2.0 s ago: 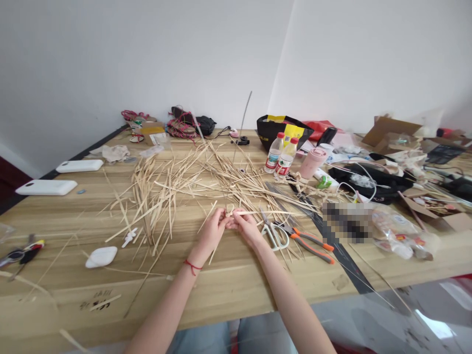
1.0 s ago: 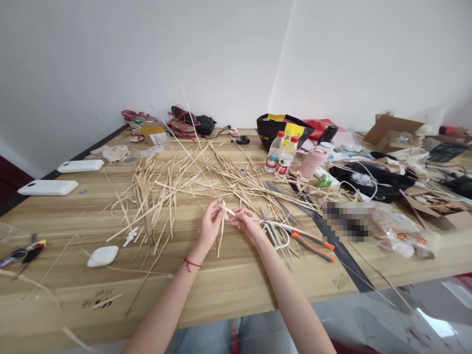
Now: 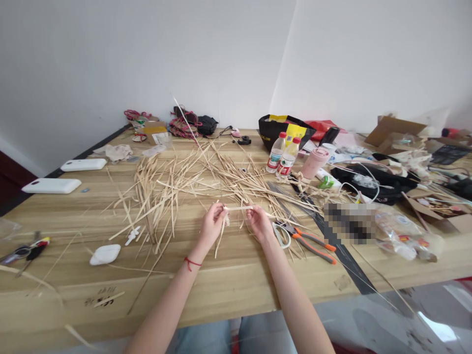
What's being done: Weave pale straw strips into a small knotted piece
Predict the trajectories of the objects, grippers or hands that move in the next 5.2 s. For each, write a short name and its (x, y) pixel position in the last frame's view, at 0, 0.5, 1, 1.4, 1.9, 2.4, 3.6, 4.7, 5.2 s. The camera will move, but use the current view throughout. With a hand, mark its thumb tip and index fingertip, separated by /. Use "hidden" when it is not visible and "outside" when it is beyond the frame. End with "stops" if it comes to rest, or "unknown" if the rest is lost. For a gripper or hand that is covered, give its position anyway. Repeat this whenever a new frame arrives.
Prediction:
knotted pale straw piece with long loose ends: (225, 213) (238, 218) (240, 218) (235, 218) (236, 220) (237, 222) (238, 234) (238, 221) (238, 222)
left hand: (228, 211)/(226, 209) (238, 221)/(240, 218) (240, 221)/(243, 218) (235, 216)/(238, 213) (239, 220)/(241, 219) (240, 223)/(243, 218) (239, 233)/(244, 235) (240, 222)/(236, 202) (240, 224)/(239, 204)
right hand: (253, 207)/(255, 209) (254, 211)/(254, 211) (248, 215)/(249, 207) (239, 216)/(240, 210) (239, 218)/(240, 217) (239, 219)/(240, 205) (244, 213)/(239, 203) (242, 212)/(245, 207) (244, 212)/(245, 208)

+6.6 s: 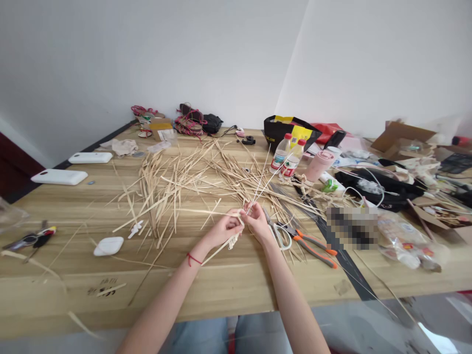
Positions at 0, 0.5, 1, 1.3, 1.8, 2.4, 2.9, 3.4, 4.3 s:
left hand: (244, 228)/(244, 214) (241, 220)/(239, 213) (234, 214)/(229, 206) (236, 215)/(233, 203) (240, 219)/(233, 196) (240, 220)/(233, 196) (241, 222)/(237, 198) (243, 224)/(244, 212) (238, 218)/(233, 213)
right hand: (243, 216)/(249, 209) (243, 213)/(241, 202) (244, 210)/(237, 212) (246, 212)/(246, 209) (264, 207)/(264, 201) (274, 205)/(273, 210) (273, 204)/(274, 210) (247, 210)/(250, 216) (254, 208)/(255, 207)

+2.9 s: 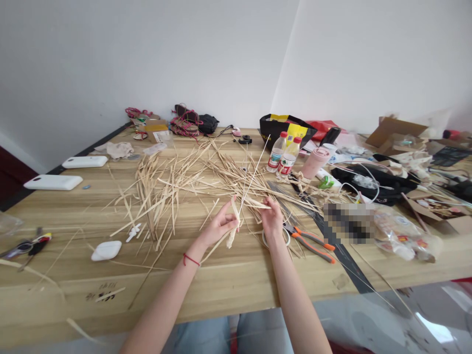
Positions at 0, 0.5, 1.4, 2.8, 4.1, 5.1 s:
knotted pale straw piece with long loose ends: (236, 223) (239, 223) (235, 218) (237, 216) (243, 208) (236, 212)
left hand: (239, 222)/(235, 198) (241, 224)/(242, 211) (236, 217)/(231, 213) (238, 218)/(235, 217) (219, 211)/(220, 217) (233, 214)/(229, 209)
right hand: (271, 203)/(272, 208) (245, 210)/(248, 215) (252, 207)/(253, 206) (240, 217)/(240, 215) (245, 208)/(245, 206) (237, 213)/(237, 211)

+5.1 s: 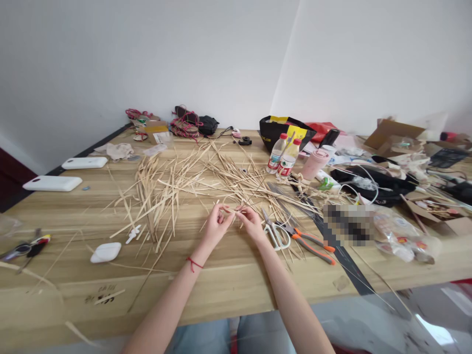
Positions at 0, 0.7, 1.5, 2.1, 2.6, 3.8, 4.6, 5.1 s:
knotted pale straw piece with long loose ends: (237, 213) (235, 214) (234, 213) (238, 211) (241, 211) (250, 207) (229, 212) (234, 210)
left hand: (233, 215)/(230, 210) (234, 218)/(233, 216) (233, 218)/(232, 216) (236, 216)/(234, 218) (235, 216)/(234, 217) (220, 218)/(223, 215) (229, 212)/(227, 209) (234, 216)/(234, 207)
right hand: (238, 214)/(237, 213) (237, 214)/(237, 211) (236, 213)/(233, 214) (240, 212)/(239, 213) (243, 209)/(242, 214) (253, 206)/(252, 209) (234, 217)/(234, 215) (237, 214)/(239, 211)

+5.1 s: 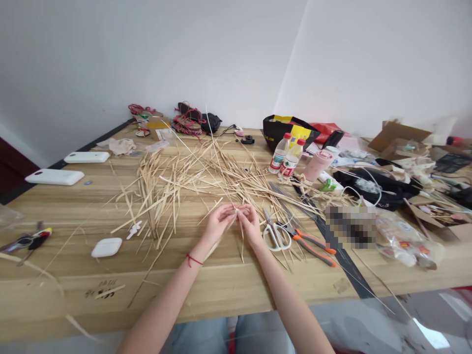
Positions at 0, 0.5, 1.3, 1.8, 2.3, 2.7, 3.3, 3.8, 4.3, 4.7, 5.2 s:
left hand: (236, 215)/(236, 206) (236, 216)/(235, 205) (236, 215)/(233, 209) (233, 213)/(231, 210) (232, 210)/(233, 216) (234, 217)/(235, 213) (225, 207)/(224, 208) (230, 211)/(228, 208) (232, 213)/(232, 206) (233, 213)/(233, 208) (232, 213)/(231, 211)

